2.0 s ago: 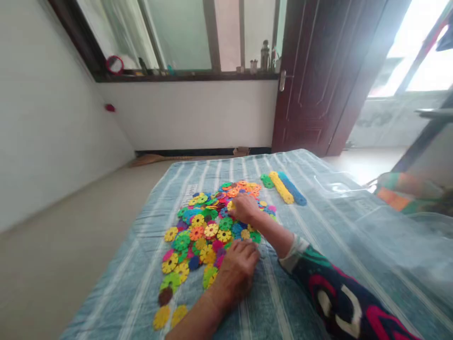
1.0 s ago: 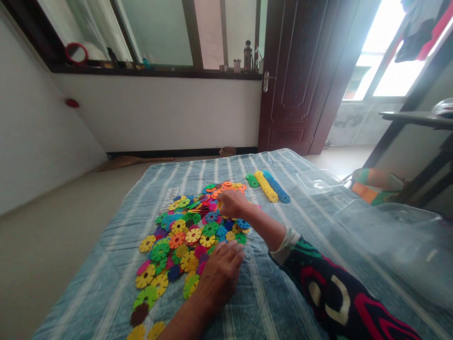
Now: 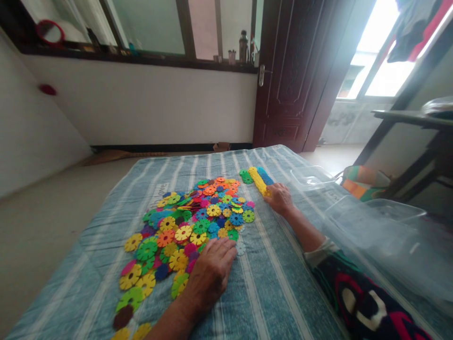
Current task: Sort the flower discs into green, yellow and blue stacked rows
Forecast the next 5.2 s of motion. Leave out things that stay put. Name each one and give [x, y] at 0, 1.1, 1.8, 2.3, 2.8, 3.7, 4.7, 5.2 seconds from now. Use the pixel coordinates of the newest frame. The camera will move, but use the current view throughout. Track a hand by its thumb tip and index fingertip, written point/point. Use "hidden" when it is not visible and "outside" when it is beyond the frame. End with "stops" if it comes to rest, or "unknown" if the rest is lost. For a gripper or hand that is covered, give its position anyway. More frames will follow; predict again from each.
yellow flower disc: hidden hidden [213, 213] [270, 196] [269, 195] [269, 197] hidden hidden
yellow flower disc: hidden hidden hidden hidden hidden [246, 216] [248, 201] [270, 195]
right hand: [266, 196]/[266, 192] [240, 213]/[239, 214] [215, 216]/[209, 209] [271, 200]/[265, 190] [269, 200]/[264, 189] [243, 213]/[242, 215] [248, 200]/[245, 206] [275, 192]/[271, 195]

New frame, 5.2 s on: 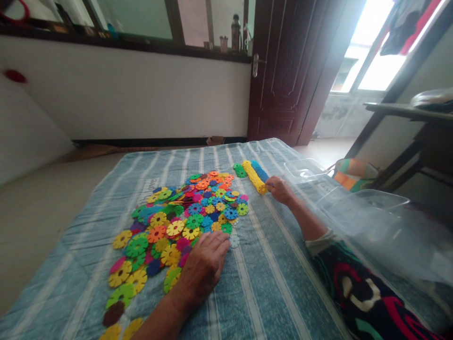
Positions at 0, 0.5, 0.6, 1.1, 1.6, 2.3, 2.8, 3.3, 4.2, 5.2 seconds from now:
yellow flower disc: hidden hidden hidden hidden hidden [187, 238] [244, 194] [274, 187] [270, 191] [272, 190]
left hand: [223, 250]/[232, 245] [222, 249]/[232, 245] [222, 249]/[232, 245] [225, 254]/[234, 248] [232, 258]/[236, 254] [232, 261]/[236, 258] [221, 258]/[237, 249] [220, 260]/[237, 248] [221, 261]/[238, 250] [231, 262]/[243, 252]
right hand: [268, 186]/[264, 189] [265, 189]/[261, 187] [264, 190]/[261, 188] [252, 197]/[252, 200] [217, 221]/[218, 228] [195, 239]/[191, 235] [242, 197]/[244, 191] [272, 190]/[273, 185] [267, 191]/[265, 188] [174, 244]/[180, 235]

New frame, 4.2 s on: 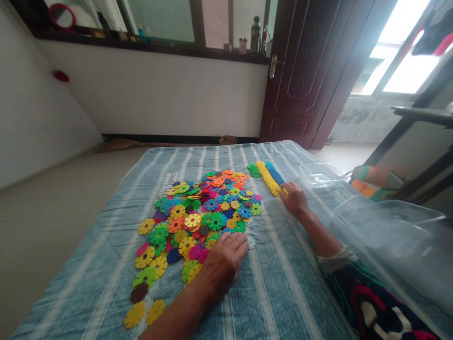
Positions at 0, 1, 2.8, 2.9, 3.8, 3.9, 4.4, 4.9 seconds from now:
yellow flower disc: [193, 220] [193, 220] hidden hidden [247, 191] [264, 188] [279, 191] [277, 191]
left hand: [234, 255]/[250, 247] [244, 258]/[255, 249] [235, 250]/[251, 241] stops
right hand: [281, 192]/[279, 189] [191, 234]/[197, 226] unknown

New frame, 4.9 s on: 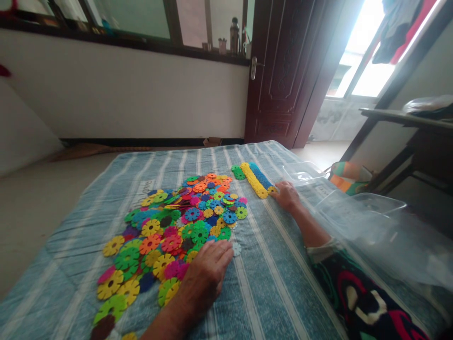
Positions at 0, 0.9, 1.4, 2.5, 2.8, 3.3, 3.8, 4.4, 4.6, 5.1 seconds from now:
yellow flower disc: [273, 191] [274, 191] [273, 191] [269, 198] [269, 199] [267, 198] stops
blue flower disc: hidden hidden hidden hidden hidden hidden [234, 220] [278, 188] [276, 189] [274, 191]
left hand: [221, 260]/[235, 252] [221, 261]/[236, 253] [220, 262]/[236, 253] [226, 269]/[239, 261] [229, 269]/[239, 264] [229, 265]/[238, 259] [228, 265]/[238, 259] [222, 262]/[236, 253] stops
right hand: [272, 193]/[273, 189] [273, 194]/[278, 194] [276, 190]/[275, 192] [270, 199]/[277, 193] [270, 198]/[277, 191] [243, 218]/[240, 210] [231, 231]/[228, 218] [273, 192]/[275, 184] [270, 195]/[271, 184] [276, 196]/[271, 185]

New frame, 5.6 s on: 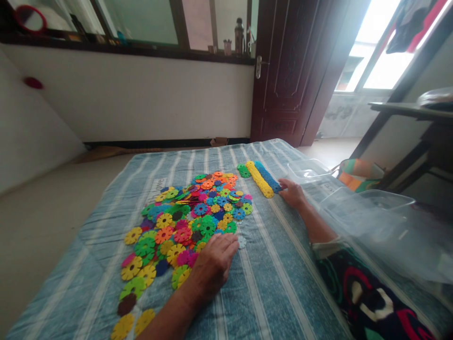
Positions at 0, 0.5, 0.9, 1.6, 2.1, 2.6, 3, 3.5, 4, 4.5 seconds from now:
blue flower disc: [239, 214] [239, 214] [240, 216] [280, 184] [279, 190] [278, 192] [278, 192] hidden hidden hidden
blue flower disc: hidden hidden hidden hidden hidden hidden hidden [272, 183] [276, 188] [279, 192]
right hand: [280, 192]/[276, 182] [267, 190]/[263, 188] [239, 224]/[239, 218] [286, 181]/[283, 186] [282, 185]/[279, 187] [251, 199]/[254, 203] [249, 204]/[251, 207] [274, 183]/[276, 186] unknown

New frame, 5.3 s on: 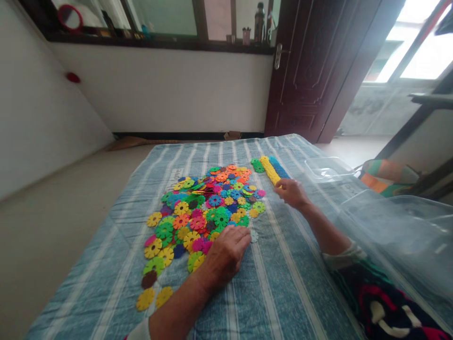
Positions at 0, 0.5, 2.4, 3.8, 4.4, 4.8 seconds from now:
green flower disc: hidden hidden [232, 232] [257, 168] [257, 173] [257, 173]
left hand: [243, 244]/[255, 240] [252, 253]/[258, 252] [220, 237]/[217, 236] [212, 243]/[218, 240] [204, 238]/[205, 239] [209, 244]/[208, 244]
right hand: [276, 189]/[276, 190] [250, 213]/[251, 219] [237, 238]/[238, 245] [255, 172]/[253, 172] [215, 258]/[214, 239] [216, 253]/[214, 240]

